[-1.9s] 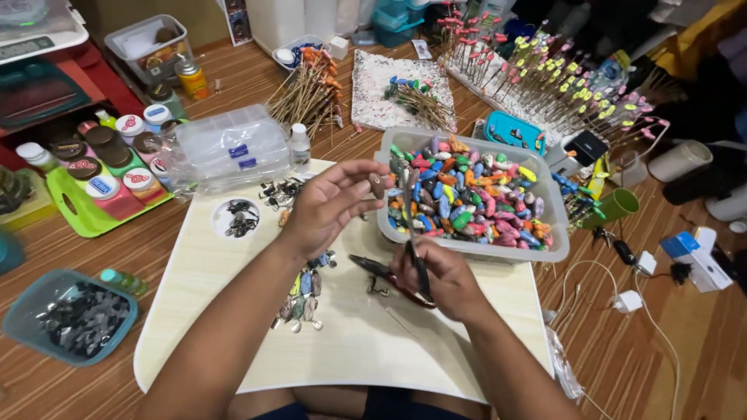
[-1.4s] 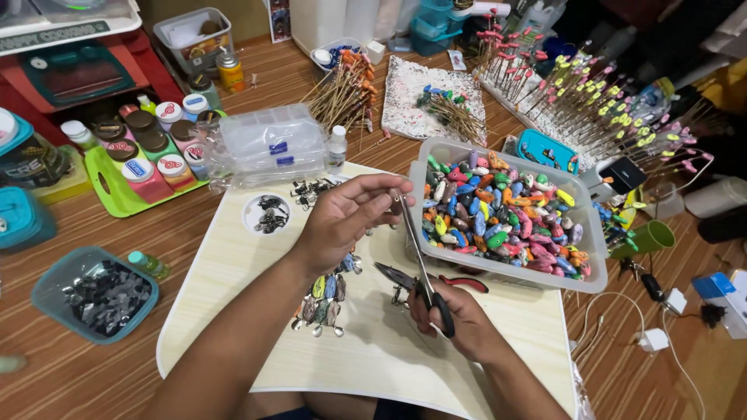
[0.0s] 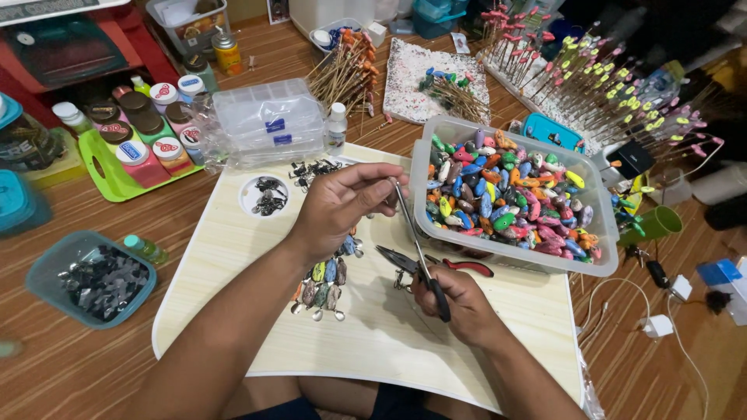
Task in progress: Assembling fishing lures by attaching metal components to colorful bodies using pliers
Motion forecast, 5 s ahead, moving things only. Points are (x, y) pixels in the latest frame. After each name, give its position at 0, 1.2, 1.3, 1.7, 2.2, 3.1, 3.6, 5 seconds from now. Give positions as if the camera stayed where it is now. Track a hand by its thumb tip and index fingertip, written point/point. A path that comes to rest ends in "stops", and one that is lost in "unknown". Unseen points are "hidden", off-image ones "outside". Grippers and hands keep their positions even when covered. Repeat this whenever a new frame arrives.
black-handled scissors: (423, 259) (419, 261) (419, 261) (417, 261) (429, 266) (424, 267) (422, 264) (435, 249)
gray-brown lure body: (391, 196) hidden hidden hidden (376, 185) hidden hidden hidden
left hand: (383, 192)/(398, 171) (380, 189)/(392, 177) (380, 189)/(392, 178) (377, 189)/(389, 175) (369, 179)/(379, 143) (380, 197)/(394, 182) (381, 200)/(394, 181) (407, 232)/(407, 210)
right hand: (421, 295)/(418, 299) (426, 297)/(422, 305) (426, 300)/(418, 303) (425, 299)/(422, 306) (442, 308)/(434, 316) (442, 307)/(435, 319) (441, 306)/(438, 317) (436, 285)/(465, 272)

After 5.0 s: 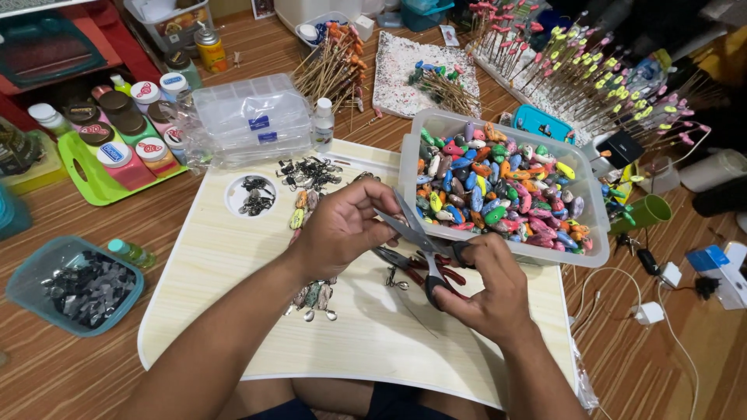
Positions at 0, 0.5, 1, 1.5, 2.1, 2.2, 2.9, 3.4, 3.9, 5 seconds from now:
black-handled scissors: (425, 244) (425, 246) (427, 251) (429, 247) (449, 243) (451, 237) (466, 215) (474, 205) (464, 199) (464, 199)
gray-brown lure body: hidden hidden hidden (397, 215) (385, 198) (384, 198) (386, 200) (390, 209) (390, 190) (400, 217)
metal hook with spinner blade: (394, 280) (394, 280) (394, 280) (394, 280) (394, 280) (394, 280) (394, 280) (394, 280) (394, 280) (440, 228)
left hand: (396, 228)/(396, 206) (399, 229)/(396, 211) (397, 229)/(399, 213) (384, 215)/(383, 198) (390, 204)/(384, 185) (390, 203)/(385, 185) (397, 210)/(394, 182) (395, 209)/(404, 202) (379, 197)/(393, 167) (391, 212)/(408, 196)
right hand: (428, 280)/(457, 267) (428, 281)/(453, 274) (427, 284)/(456, 283) (444, 292)/(463, 288) (456, 283)/(465, 281) (459, 280)/(469, 279) (469, 246)/(494, 238) (490, 232)/(503, 231) (394, 293)/(391, 269) (441, 238)/(456, 221)

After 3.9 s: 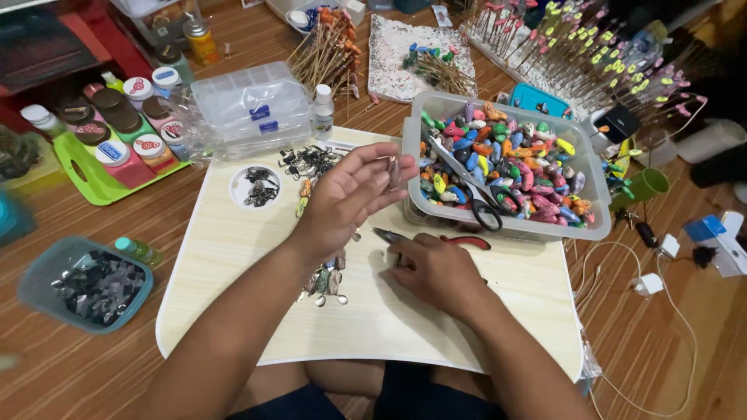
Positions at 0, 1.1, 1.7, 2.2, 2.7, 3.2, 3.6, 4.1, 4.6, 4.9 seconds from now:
gray-brown lure body: (392, 170) (403, 197) (406, 204) (385, 190) (384, 189) hidden hidden hidden (417, 219) (417, 220)
metal hook with spinner blade: (398, 261) (444, 206) (444, 213) (440, 216) (440, 217) (439, 220) (436, 221) (432, 221) (414, 238) (414, 237)
left hand: (382, 178)/(394, 148) (395, 192)/(410, 176) (397, 180)/(400, 174) (384, 165)/(390, 181) (384, 165)/(387, 180) (418, 223)/(419, 249) (423, 223)/(434, 222) (424, 218)/(428, 207) (415, 207)/(426, 205) (413, 209)/(422, 210)
right hand: (398, 274)/(394, 251) (444, 217)/(458, 199) (443, 217)/(455, 209) (441, 221)/(452, 211) (439, 221)/(453, 212) (437, 224)/(461, 213) (423, 235)/(457, 222) (430, 229)/(453, 220) (414, 236)/(443, 229) (412, 233)/(440, 226)

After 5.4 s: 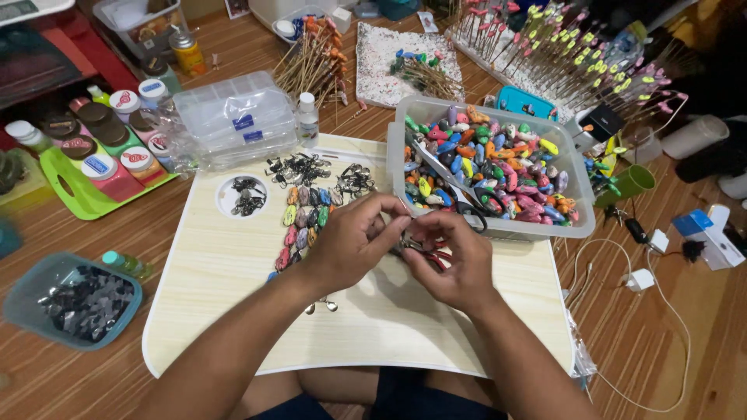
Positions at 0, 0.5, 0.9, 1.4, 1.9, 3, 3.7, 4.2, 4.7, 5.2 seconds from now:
gray-brown lure body: hidden hidden hidden (395, 206) (398, 208) (414, 231) (414, 235) (410, 245) (409, 248) (399, 233)
metal hook with spinner blade: (404, 243) hidden hidden hidden (406, 226) hidden hidden (391, 268) (388, 274) (388, 286)
left hand: (405, 224)/(404, 215) (416, 250)/(415, 244) (412, 249)/(418, 236) (393, 215)/(398, 185) (382, 202)/(401, 182) (399, 224)/(418, 213) (403, 226)/(420, 217) (398, 238)/(410, 231) (399, 239)/(412, 231) (404, 244)/(405, 221)
right hand: (401, 249)/(420, 222) (418, 221)/(416, 203) (454, 200)/(443, 181) (440, 233)/(431, 222) (417, 245)/(421, 232) (416, 247)/(422, 240) (417, 250)/(418, 244) (413, 254)/(411, 252) (409, 254)/(408, 248) (395, 259)/(399, 251)

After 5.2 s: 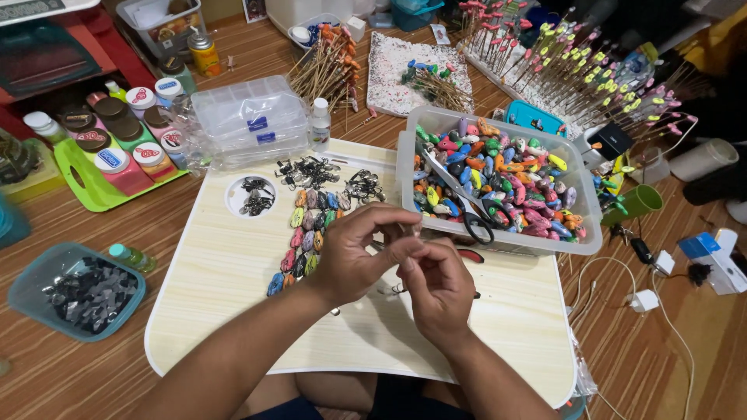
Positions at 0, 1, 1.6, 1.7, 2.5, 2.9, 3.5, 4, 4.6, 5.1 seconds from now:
gray-brown lure body: (410, 237) (404, 240) (414, 232) (414, 233) (415, 244) (415, 249) (419, 254) (414, 258) (411, 258) (425, 233)
metal hook with spinner blade: (396, 289) (395, 293) hidden hidden hidden hidden hidden hidden hidden (408, 222)
left hand: (415, 248)/(416, 225) (428, 254)/(405, 220) (419, 236)/(412, 221) (417, 235)/(421, 227) (411, 243)/(415, 228) (410, 249)/(419, 228) (414, 247)/(417, 242) (404, 264)/(403, 255) (399, 259)/(399, 251) (419, 246)/(415, 197)
right hand: (404, 262)/(408, 254) (404, 257)/(402, 254) (415, 248)/(409, 234) (425, 243)/(427, 226) (426, 247)/(437, 229) (424, 242)/(424, 215) (429, 245)/(425, 239) (431, 255)/(424, 269) (442, 254)/(430, 265) (438, 236)/(435, 231)

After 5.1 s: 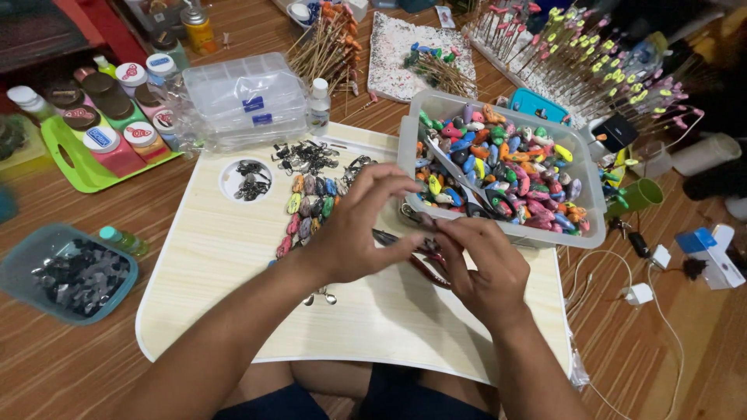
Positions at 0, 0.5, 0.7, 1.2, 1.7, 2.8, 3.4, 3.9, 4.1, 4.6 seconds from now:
gray-brown lure body: (428, 225) (439, 227) (439, 228) (437, 228) (444, 235) stops
left hand: (422, 239)/(419, 188) (417, 223)/(428, 226) (420, 227)/(425, 221) (416, 225)/(427, 220) (424, 230)/(427, 227) (435, 242)/(443, 225) (428, 234)/(437, 229) (428, 234)/(439, 229) (430, 236)/(441, 219) (428, 235)/(437, 227)
right hand: (442, 229)/(439, 223) (437, 232)/(439, 215) (440, 233)/(441, 212) (440, 235)/(443, 222) (465, 234)/(463, 230) (448, 232)/(448, 225) (455, 227)/(452, 225) stops

